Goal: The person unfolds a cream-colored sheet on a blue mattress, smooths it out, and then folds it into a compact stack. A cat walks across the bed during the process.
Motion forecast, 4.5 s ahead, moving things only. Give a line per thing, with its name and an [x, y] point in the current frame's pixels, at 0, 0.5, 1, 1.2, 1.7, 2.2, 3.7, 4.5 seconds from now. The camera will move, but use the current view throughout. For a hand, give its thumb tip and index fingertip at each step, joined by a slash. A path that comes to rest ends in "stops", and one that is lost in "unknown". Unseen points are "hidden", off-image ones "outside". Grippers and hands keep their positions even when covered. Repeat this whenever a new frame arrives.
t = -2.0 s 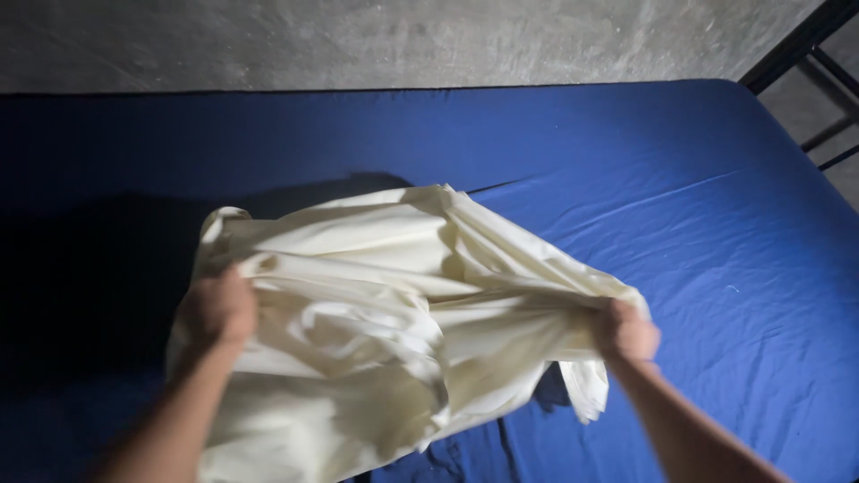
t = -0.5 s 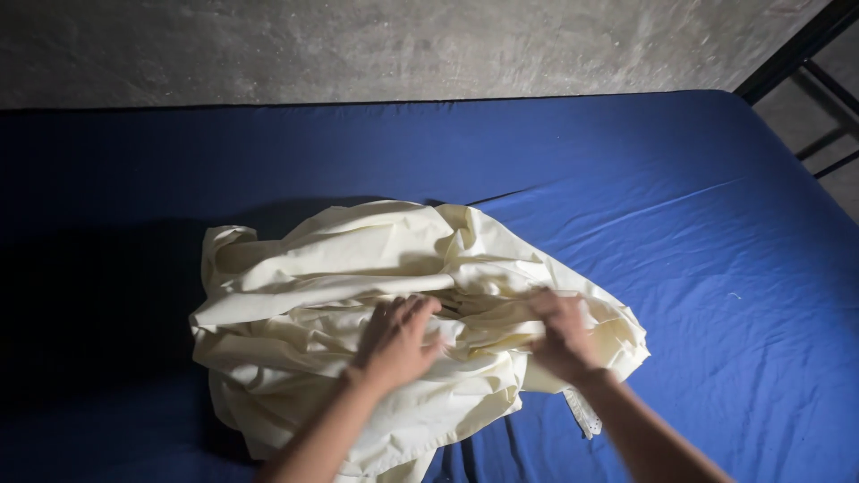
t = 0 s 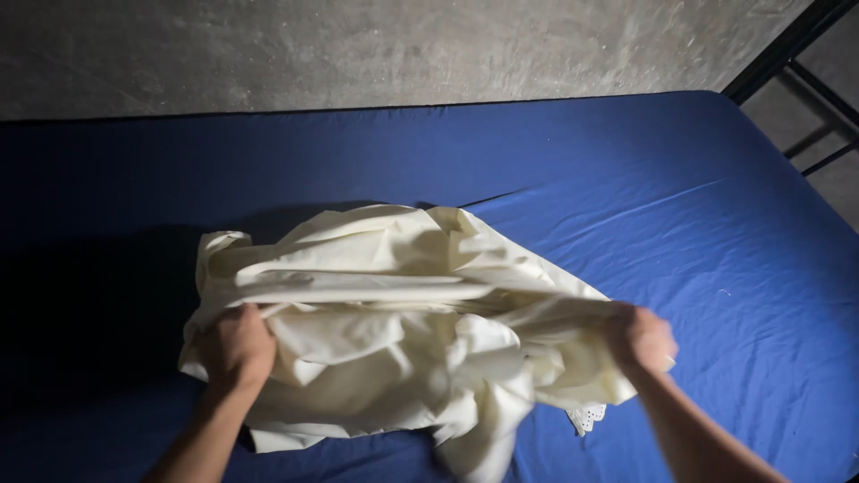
left hand: [261, 325]/[251, 308] [359, 291]/[343, 271] [330, 333]/[326, 319] [320, 300]/[311, 294] [335, 318]/[312, 310] [314, 280]/[318, 283] [358, 303]/[379, 262] [406, 324]/[420, 292]
right hand: [605, 313]/[615, 318] [547, 336]/[536, 289] [660, 345]/[651, 347] [656, 329]/[658, 329] [571, 336]/[578, 343] [620, 296]/[601, 293] [570, 263]/[562, 260] [570, 260]/[556, 259]

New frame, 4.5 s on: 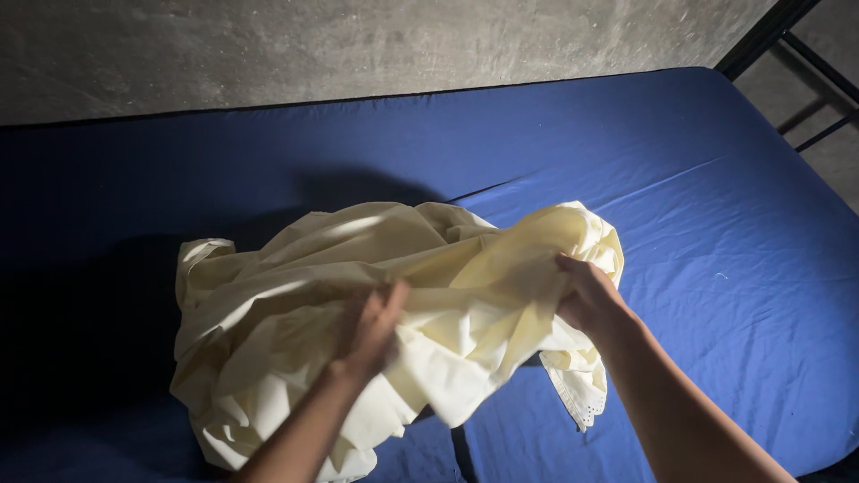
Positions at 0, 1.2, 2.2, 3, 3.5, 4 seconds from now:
cream-colored sheet with lace trim: [392, 322] [393, 311] [347, 244] [371, 233] [331, 238] [307, 239]
left hand: [389, 325]/[403, 291] [348, 306]/[350, 276] [363, 316]/[359, 280] [315, 299]/[328, 279] [333, 307]/[325, 312] [265, 283]/[281, 278]
right hand: [558, 254]/[544, 253] [584, 253]/[574, 246] [435, 341]/[441, 287] [519, 301]/[595, 263] [476, 311]/[478, 320] [533, 299]/[526, 293]

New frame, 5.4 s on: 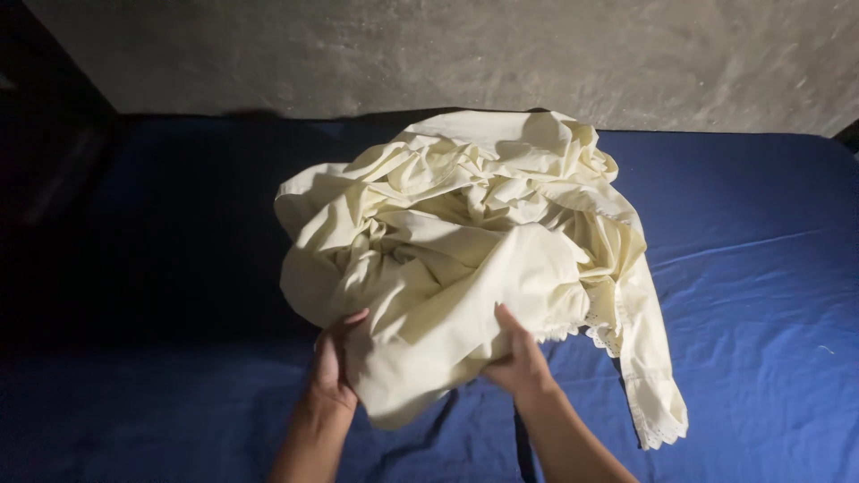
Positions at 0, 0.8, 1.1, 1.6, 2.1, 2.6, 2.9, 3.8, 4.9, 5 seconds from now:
cream-colored sheet with lace trim: [463, 255] [476, 271] [485, 269] [449, 268] [440, 267] [418, 267] [431, 269] [486, 262] [459, 267] [463, 273]
left hand: [358, 313]/[371, 302] [408, 306]/[412, 299] [471, 301]/[482, 312] [553, 318]/[517, 291] [519, 320]/[516, 295] [482, 283]/[475, 263] [541, 305]/[515, 239] [692, 230]/[645, 206] [542, 357]/[545, 351] [560, 332]/[552, 333]
right hand: [511, 304]/[482, 316] [712, 401]/[715, 400] [841, 359]/[850, 355] [616, 445]/[574, 403] [629, 346]/[623, 336] [606, 320]/[596, 324] [582, 322]/[589, 335] [730, 188]/[707, 195] [605, 361]/[600, 372] [625, 358]/[605, 353]

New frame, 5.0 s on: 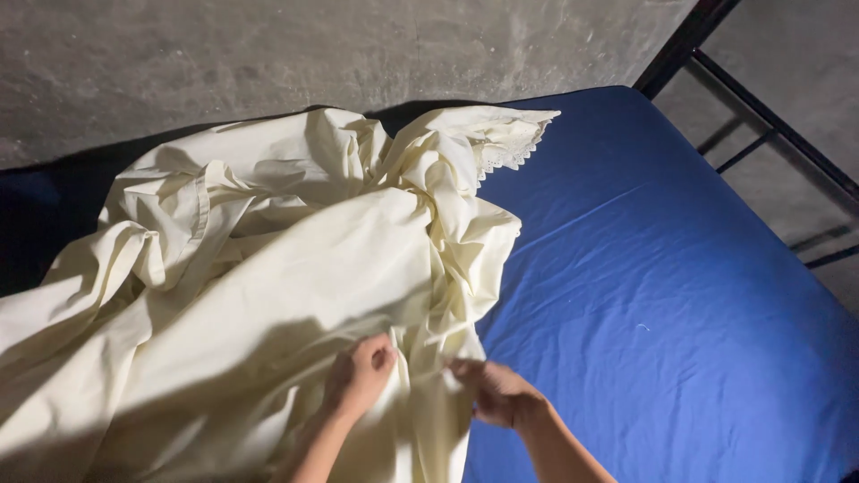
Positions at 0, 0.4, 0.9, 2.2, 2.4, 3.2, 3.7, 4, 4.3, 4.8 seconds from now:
cream-colored sheet with lace trim: [275, 309] [313, 291] [377, 273] [352, 301] [351, 289] [349, 284] [351, 290] [336, 306] [342, 326] [344, 345]
left hand: [392, 353]/[386, 355] [432, 304]/[426, 308] [569, 310]/[566, 309] [293, 407]/[300, 367] [291, 390]/[298, 372] [287, 392]/[319, 376] [232, 441]/[237, 416] [262, 463]/[258, 463] outside outside
right hand: [457, 367]/[441, 363] [631, 322]/[640, 332] [775, 341]/[771, 359] [698, 462]/[661, 434] [734, 411]/[751, 418] [583, 427]/[540, 438] [798, 404]/[741, 367] [727, 410]/[731, 382] [691, 439]/[710, 435] [658, 433]/[653, 400]

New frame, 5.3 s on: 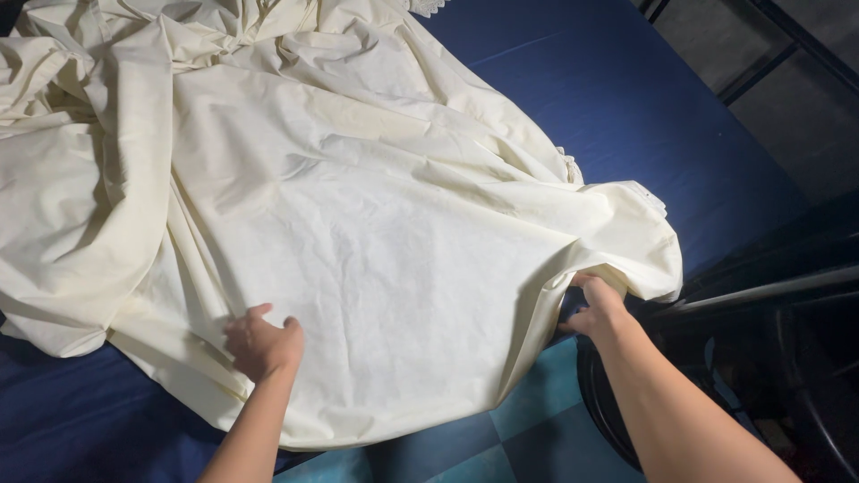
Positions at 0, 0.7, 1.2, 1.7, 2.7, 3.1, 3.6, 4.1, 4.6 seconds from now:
cream-colored sheet with lace trim: [309, 215] [316, 226] [320, 229] [305, 231] [313, 167] [313, 167] [313, 167] [313, 167] [288, 164]
left hand: [294, 322]/[270, 307] [252, 335]/[175, 386] [213, 356]/[212, 358] [119, 386]/[127, 409] [236, 247]/[248, 247] [266, 181]/[271, 183] [307, 159]/[301, 154] [242, 174]/[196, 127] [251, 188]/[243, 178]
right hand: [575, 275]/[577, 272] [552, 241]/[542, 242] [594, 305]/[640, 294] [591, 329]/[614, 328] [523, 237]/[540, 206] [545, 202]/[561, 185] [532, 185]/[548, 173] [517, 168]/[553, 148] [576, 188]/[587, 184]

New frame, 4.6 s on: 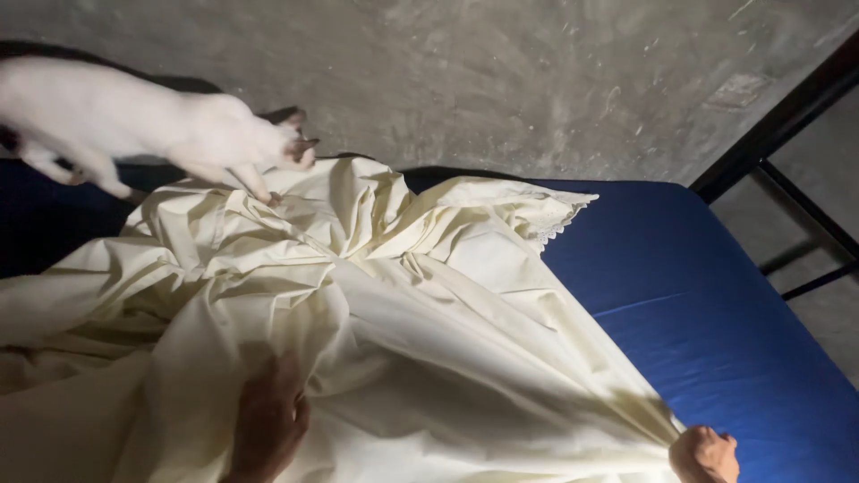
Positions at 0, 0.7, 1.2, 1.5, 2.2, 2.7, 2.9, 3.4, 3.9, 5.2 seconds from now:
cream-colored sheet with lace trim: [342, 342] [345, 333] [346, 331] [340, 331] [347, 357] [335, 378] [344, 375] [332, 375] [337, 411] [314, 411]
left hand: [298, 394]/[293, 381] [257, 342]/[253, 295] [257, 360]/[222, 326] [255, 355]/[219, 337] [166, 435]/[127, 421] outside outside outside [35, 465]/[52, 449] outside
right hand: [667, 418]/[681, 414] [484, 407]/[482, 383] [472, 397]/[479, 357] [411, 377]/[413, 351] [294, 396]/[322, 360] [322, 405]/[325, 394] [325, 387]/[330, 364] outside/[144, 436] outside outside

